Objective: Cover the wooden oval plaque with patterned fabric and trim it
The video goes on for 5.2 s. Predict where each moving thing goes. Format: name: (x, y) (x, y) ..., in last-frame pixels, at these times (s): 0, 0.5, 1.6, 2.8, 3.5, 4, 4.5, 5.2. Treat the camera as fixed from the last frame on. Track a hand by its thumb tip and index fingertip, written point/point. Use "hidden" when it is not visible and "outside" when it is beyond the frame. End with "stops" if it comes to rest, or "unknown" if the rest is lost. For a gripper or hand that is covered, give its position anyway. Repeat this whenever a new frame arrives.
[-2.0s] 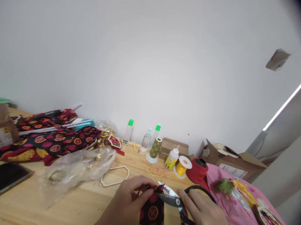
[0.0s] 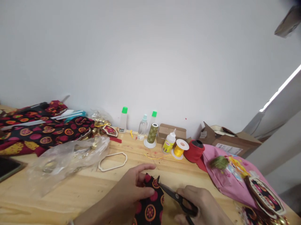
black-handled scissors: (178, 198) (180, 197) (178, 200) (197, 200) (176, 170) (171, 180) (177, 168) (164, 174)
fabric-covered oval wooden plaque: (150, 203) (151, 208) (150, 215) (149, 199) (129, 189) (139, 195) (129, 183) (133, 174)
left hand: (155, 193)/(155, 168) (154, 199)/(160, 176) (155, 206)/(163, 178) (153, 176)/(154, 161) (142, 175)/(153, 175) (154, 178)/(159, 190) (144, 173)/(156, 170) (140, 168)/(149, 165)
right hand: (178, 217)/(184, 211) (184, 224)/(179, 200) (181, 209)/(180, 203) (202, 220)/(194, 204) (162, 175)/(165, 164) (157, 183)/(159, 169) (170, 166)/(168, 161) (158, 183)/(158, 169)

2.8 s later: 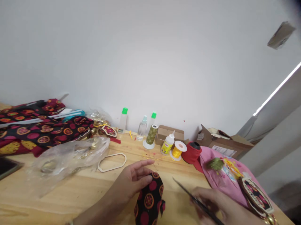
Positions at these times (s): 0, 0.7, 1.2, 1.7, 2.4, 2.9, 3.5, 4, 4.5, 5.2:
black-handled scissors: (195, 200) (175, 171) (170, 180) (176, 169) (164, 175) (177, 173) (163, 178) (163, 181) (162, 182) (165, 180)
fabric-covered oval wooden plaque: (149, 199) (130, 190) (139, 196) (130, 184) (133, 175) (157, 173) (137, 165) (140, 169) stops
left hand: (154, 176)/(154, 163) (142, 176)/(153, 176) (154, 179)/(159, 190) (144, 174)/(156, 171) (140, 169)/(149, 166) (143, 160)/(166, 177) (146, 168)/(150, 161) (150, 175)/(153, 171) (150, 177)/(153, 171) (149, 178)/(153, 170)
right hand: (200, 219)/(192, 204) (162, 176)/(165, 165) (157, 184)/(159, 170) (169, 168)/(167, 163) (158, 184)/(158, 170) (166, 175)/(168, 166) (159, 189)/(160, 182) (156, 192)/(159, 186) (155, 194)/(159, 186) (157, 204)/(160, 188)

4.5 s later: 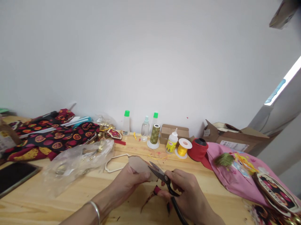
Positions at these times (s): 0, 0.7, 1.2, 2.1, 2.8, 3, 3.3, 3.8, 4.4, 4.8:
black-handled scissors: (166, 179) (168, 178) (167, 179) (171, 173) (164, 181) (163, 182) (162, 182) (173, 175) (180, 165) (161, 179)
left hand: (152, 175)/(155, 169) (152, 175)/(155, 168) (153, 177)/(156, 170) (153, 180)/(155, 172) (150, 174)/(151, 169) (149, 175)/(149, 169) (150, 174)/(150, 171) (149, 173)/(149, 170) (145, 162)/(145, 161) (142, 158)/(142, 154)
right hand: (159, 191)/(163, 183) (161, 201)/(164, 186) (160, 196)/(167, 190) (173, 188)/(162, 178) (155, 201)/(161, 183) (153, 199)/(160, 184) (153, 197)/(160, 190) (163, 181)/(162, 177) (189, 169)/(169, 161) (156, 190)/(155, 176)

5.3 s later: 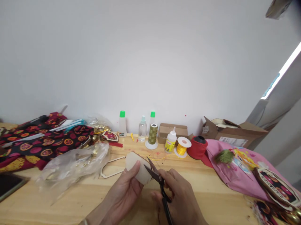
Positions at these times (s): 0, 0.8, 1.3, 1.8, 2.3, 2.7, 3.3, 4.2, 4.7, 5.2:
black-handled scissors: (160, 179) (165, 171) (175, 167) (174, 172) (169, 172) (178, 168) (164, 177) (165, 180) stops
fabric-covered oval wooden plaque: (139, 167) (140, 171) (140, 170) (140, 169) (143, 174) (144, 172) (140, 168) (133, 164) stops
left hand: (140, 163)/(141, 153) (148, 170)/(143, 154) (147, 170)/(141, 155) (148, 168)/(144, 155) (153, 178)/(153, 169) (155, 175)/(152, 160) (146, 169)/(145, 153) (140, 165)/(135, 147) stops
right hand: (155, 191)/(155, 177) (162, 174)/(165, 162) (167, 169)/(170, 161) (165, 176)/(164, 165) (167, 179)/(167, 168) (170, 170)/(167, 163) (159, 192)/(159, 182) (161, 194)/(163, 188) (161, 193)/(163, 190) (161, 193)/(163, 186)

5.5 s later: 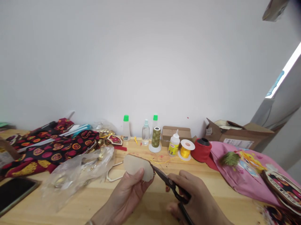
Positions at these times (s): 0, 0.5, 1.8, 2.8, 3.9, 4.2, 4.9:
black-handled scissors: (171, 183) (170, 183) (169, 184) (170, 181) (174, 181) (177, 177) (176, 185)
fabric-covered oval wooden plaque: (138, 167) (139, 168) (141, 170) (141, 171) (144, 171) (145, 173) (147, 177)
left hand: (144, 169)/(139, 150) (145, 169)/(140, 152) (146, 171)/(143, 159) (148, 171)/(146, 156) (150, 173)/(151, 160) (152, 175)/(153, 165) (158, 181)/(158, 175)
right hand: (168, 211)/(168, 190) (166, 200)/(168, 191) (164, 194)/(167, 191) (167, 202)/(167, 186) (169, 191)/(171, 182) (171, 196)/(174, 187) (174, 199)/(173, 190)

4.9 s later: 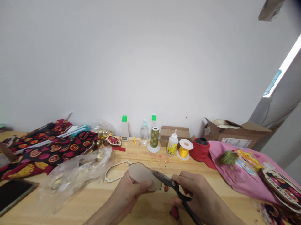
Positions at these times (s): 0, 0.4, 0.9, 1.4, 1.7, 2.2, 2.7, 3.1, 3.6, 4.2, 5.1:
black-handled scissors: (174, 184) (174, 182) (175, 180) (175, 177) (180, 169) (179, 172) (168, 188) (172, 189) (173, 189) (177, 192) (177, 192)
fabric-covered oval wooden plaque: (145, 177) (145, 176) (151, 178) (152, 189) (145, 185) (138, 181) (145, 184) (148, 188) (152, 190) (153, 194) (153, 194)
left hand: (156, 181)/(155, 175) (154, 181)/(153, 173) (161, 183)/(163, 177) (157, 190)/(156, 187) (151, 180)/(145, 176) (146, 170)/(143, 166) (150, 173)/(147, 170) (150, 176)/(150, 173) (153, 176)/(151, 172) (156, 181)/(153, 179) (155, 180)/(154, 177)
right hand: (172, 199)/(171, 189) (171, 194)/(177, 192) (163, 195)/(163, 175) (168, 188)/(166, 177) (191, 177)/(171, 170) (174, 179)/(172, 177) (167, 200)/(164, 187) (172, 199)/(170, 191) (173, 197)/(169, 189) (178, 201)/(179, 203) (179, 200)/(181, 207)

